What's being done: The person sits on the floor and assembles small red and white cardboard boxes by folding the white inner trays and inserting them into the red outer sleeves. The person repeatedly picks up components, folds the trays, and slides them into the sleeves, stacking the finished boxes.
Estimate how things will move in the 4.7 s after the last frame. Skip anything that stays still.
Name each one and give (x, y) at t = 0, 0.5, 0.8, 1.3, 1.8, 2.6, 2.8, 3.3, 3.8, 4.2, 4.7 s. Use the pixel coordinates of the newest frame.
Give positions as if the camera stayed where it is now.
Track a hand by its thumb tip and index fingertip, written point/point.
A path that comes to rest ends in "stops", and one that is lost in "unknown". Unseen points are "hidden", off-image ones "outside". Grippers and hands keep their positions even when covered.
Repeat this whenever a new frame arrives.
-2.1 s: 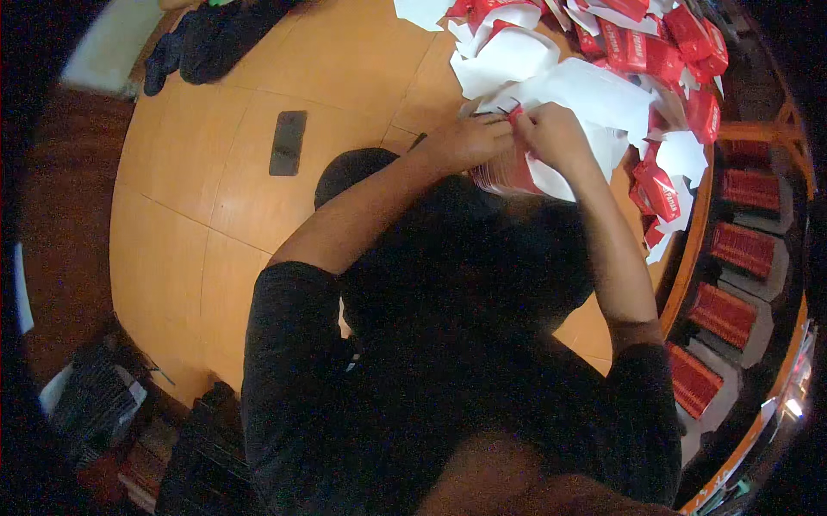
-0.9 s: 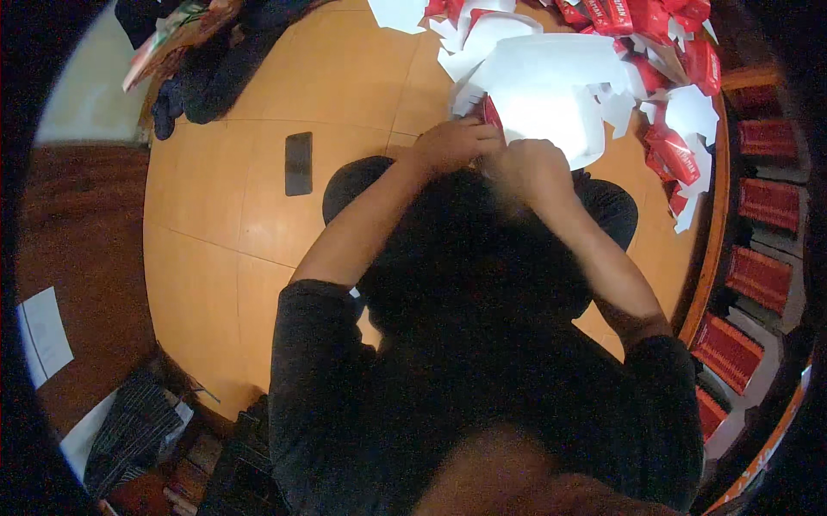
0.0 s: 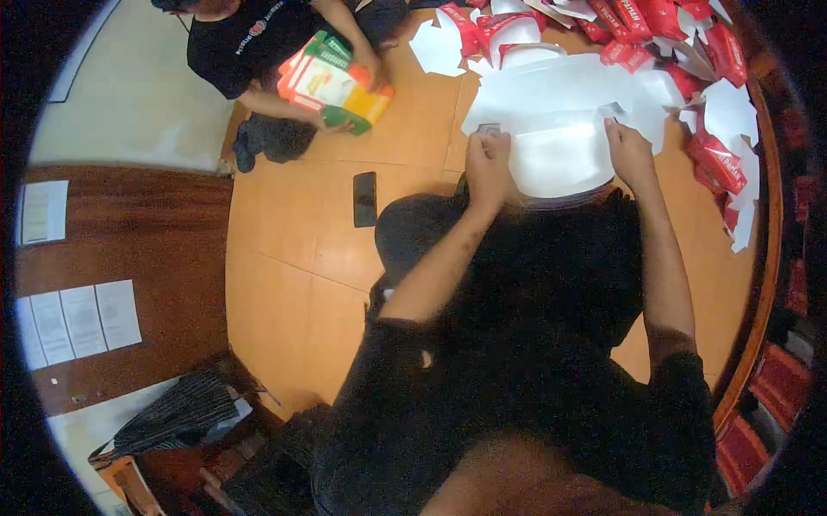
stack of nested red and white boxes: (556, 144) (561, 149) (552, 139) (526, 88) (540, 99) (529, 96) (522, 129) (516, 138) (518, 135) (523, 136) (529, 123)
red and white cardboard box: hidden hidden hidden (625, 111) (625, 110) (602, 37) (524, 64) (540, 78) (533, 81) (536, 80) (542, 81)
left hand: (503, 136)/(495, 145) (511, 136)/(505, 145) (498, 120)/(505, 134) (488, 74)/(491, 82) (502, 109)/(496, 99) (523, 141)/(517, 130) (517, 147)/(515, 139) (509, 143)/(509, 135) (511, 141)/(515, 134) (506, 131)/(513, 121) (502, 127)/(509, 118)
right hand: (609, 120)/(609, 134) (606, 137)/(605, 140) (603, 123)/(599, 125) (571, 79)/(568, 85) (598, 135)/(604, 123) (636, 128)/(635, 113) (582, 121)/(573, 110) (581, 129)/(574, 121) (521, 132)/(538, 131) (512, 93)/(534, 99) (499, 89)/(524, 110)

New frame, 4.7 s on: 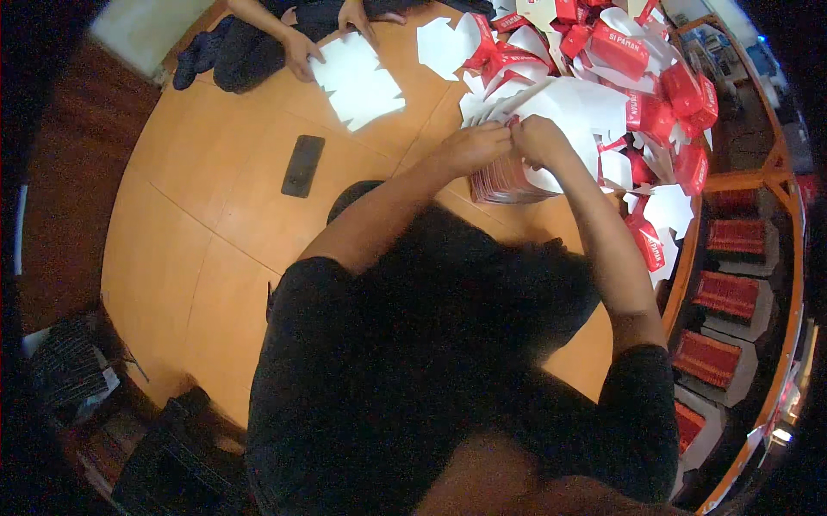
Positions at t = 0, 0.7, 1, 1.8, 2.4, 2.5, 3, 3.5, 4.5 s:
stack of nested red and white boxes: (523, 161) (536, 150) (526, 165) (515, 179) (520, 164) (517, 168) (522, 169) (527, 164) (593, 132)
red and white cardboard box: (562, 135) (553, 138) (543, 152) hidden hidden hidden hidden hidden hidden
red and white cardboard box: (646, 243) (646, 243) (646, 243) (646, 243) (648, 246) (653, 247) (668, 216) (652, 228) (630, 223)
left hand: (496, 154)/(506, 148) (515, 141)/(505, 137) (500, 128)/(491, 126) (483, 155)/(470, 153) (482, 179)/(475, 165) (479, 180)/(477, 165) (483, 170)/(456, 138) (506, 181)/(511, 174) (587, 121)/(582, 125)
right hand: (514, 120)/(524, 148) (583, 155)/(588, 153) (583, 177)/(587, 166) (571, 214)/(574, 200) (654, 236)/(650, 231) (674, 234)/(665, 227) (628, 235)/(631, 231) (626, 239)/(625, 234) (602, 246)/(604, 241)

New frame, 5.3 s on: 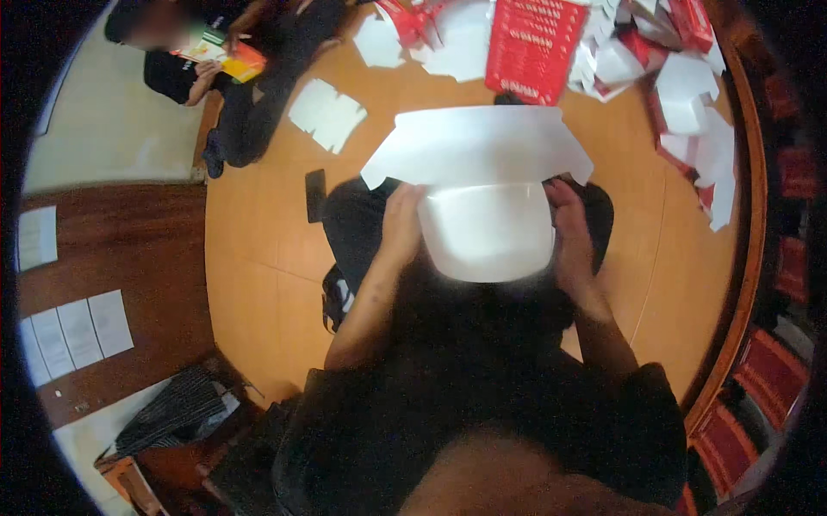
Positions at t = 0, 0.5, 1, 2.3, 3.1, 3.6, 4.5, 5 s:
stack of nested red and white boxes: (532, 45) (532, 45) (532, 45) (532, 45) (553, 28) (492, 73) (459, 63) (461, 97)
red and white cardboard box: (485, 206) (511, 254) (430, 251) (497, 203) (634, 36) (548, 42) (469, 33) (417, 37)
left hand: (416, 191)/(427, 184) (468, 224)/(466, 228) (401, 241)/(406, 232) (262, 26)/outside (513, 33)/(543, 45) (440, 104)/(458, 98) (430, 115)/(424, 92) (439, 119)/(440, 114)
right hand: (567, 203)/(558, 189) (583, 255)/(569, 257) (524, 255)/(522, 254) (540, 227)/(546, 212) (596, 31)/(604, 28) (548, 54)/(554, 42) (495, 67)/(493, 48) (515, 32)/(522, 14)

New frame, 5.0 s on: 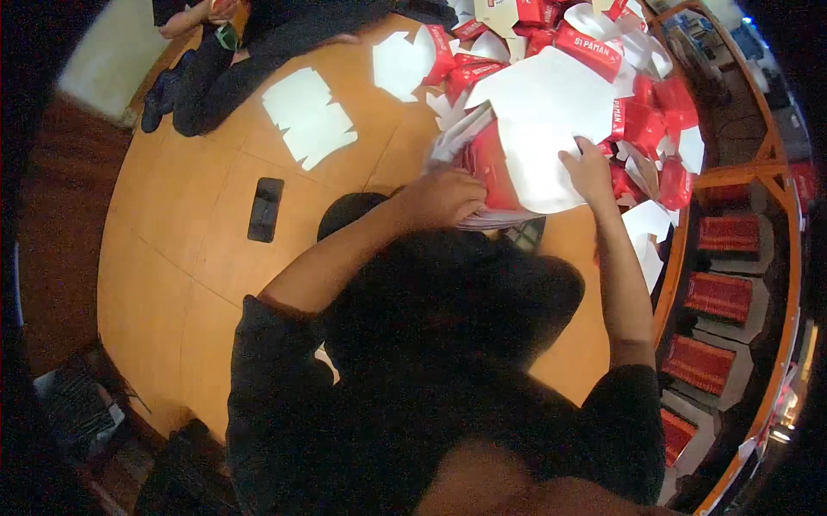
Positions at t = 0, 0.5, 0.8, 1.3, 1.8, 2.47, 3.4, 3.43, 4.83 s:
stack of nested red and white boxes: (491, 187) (486, 195) (483, 194) (498, 189) (502, 182) (502, 164) (526, 155) (529, 157) (515, 171)
red and white cardboard box: (532, 144) (532, 157) (529, 160) (539, 151) (532, 156) (504, 142) hidden hidden hidden
left hand: (479, 210)/(477, 203) (464, 207)/(469, 207) (467, 212)/(474, 208) (465, 182)/(481, 167) (459, 190)/(473, 170) (455, 171)/(470, 183) (463, 131)/(474, 149) (464, 131)/(475, 149) (454, 158)/(463, 168)
right hand: (563, 152)/(574, 137) (563, 156)/(572, 141) (547, 146)/(559, 141) (488, 160)/(499, 165) (484, 144)/(495, 158) (557, 173)/(554, 168) (568, 169)/(568, 169) (568, 173)/(568, 172) (544, 207)/(554, 197)

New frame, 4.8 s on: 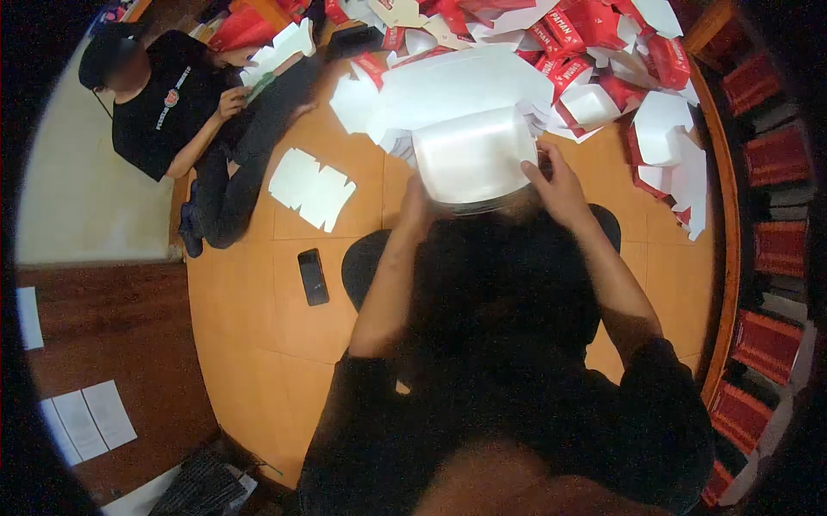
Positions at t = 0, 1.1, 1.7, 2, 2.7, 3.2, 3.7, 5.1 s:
stack of nested red and white boxes: (472, 148) (470, 145) (470, 145) (470, 145) (464, 179) (484, 173) (481, 170) (476, 142)
red and white cardboard box: (659, 129) (638, 136) (515, 290) (494, 296) (512, 76) (487, 103) (482, 111) (477, 129)
left hand: (422, 166)/(443, 166) (386, 187)/(389, 183) (460, 279)/(464, 267) (449, 290)/(445, 285) (418, 189)/(416, 165) (437, 190)/(436, 181) (439, 193)/(439, 184) (416, 180)/(420, 169)
right hand: (523, 165)/(535, 148) (698, 150)/(696, 147) (601, 249)/(578, 217) (558, 278)/(545, 270) (538, 115)/(545, 95) (535, 104)/(543, 82) (497, 96)/(525, 88) (626, 151)/(625, 151)

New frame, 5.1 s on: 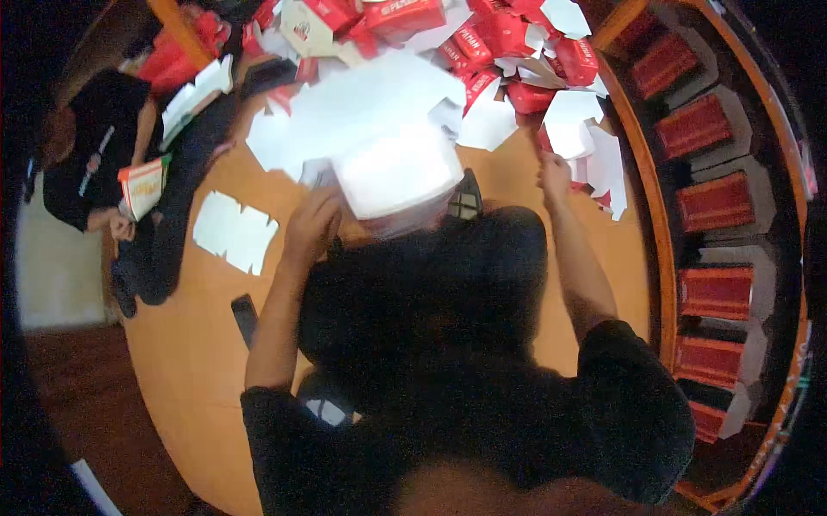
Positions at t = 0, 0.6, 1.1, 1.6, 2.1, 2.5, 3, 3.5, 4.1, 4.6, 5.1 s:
stack of nested red and white boxes: (390, 165) (379, 161) (386, 156) (386, 156) (391, 190) (399, 192) (396, 196) (400, 180) (401, 170) (376, 155) (370, 162)
red and white cardboard box: (569, 126) (553, 105) (427, 292) (421, 309) (411, 88) (399, 100) (395, 120) (392, 114) (381, 136) stops
red and white cardboard box: hidden (570, 158) (570, 158) (570, 158) (570, 158) (570, 158) (570, 158) hidden hidden (573, 159) (544, 166)
left hand: (336, 210)/(339, 199) (311, 227)/(318, 222) (351, 283)/(349, 265) (373, 320)/(370, 308) (342, 210)/(345, 189) (348, 207)/(351, 198) (346, 210)/(347, 202) (336, 184)/(345, 174) (336, 195)/(344, 174) (312, 198)/(319, 190) (301, 197)/(309, 192)
right hand: (536, 151)/(535, 151) (538, 150)/(542, 148) (476, 279)/(481, 246) (476, 282)/(463, 265) (441, 109)/(442, 101) (443, 103)/(449, 86) (422, 111)/(441, 97) (339, 149)/(365, 155) (339, 115)/(366, 128) (563, 178)/(574, 177) (540, 189)/(540, 190)

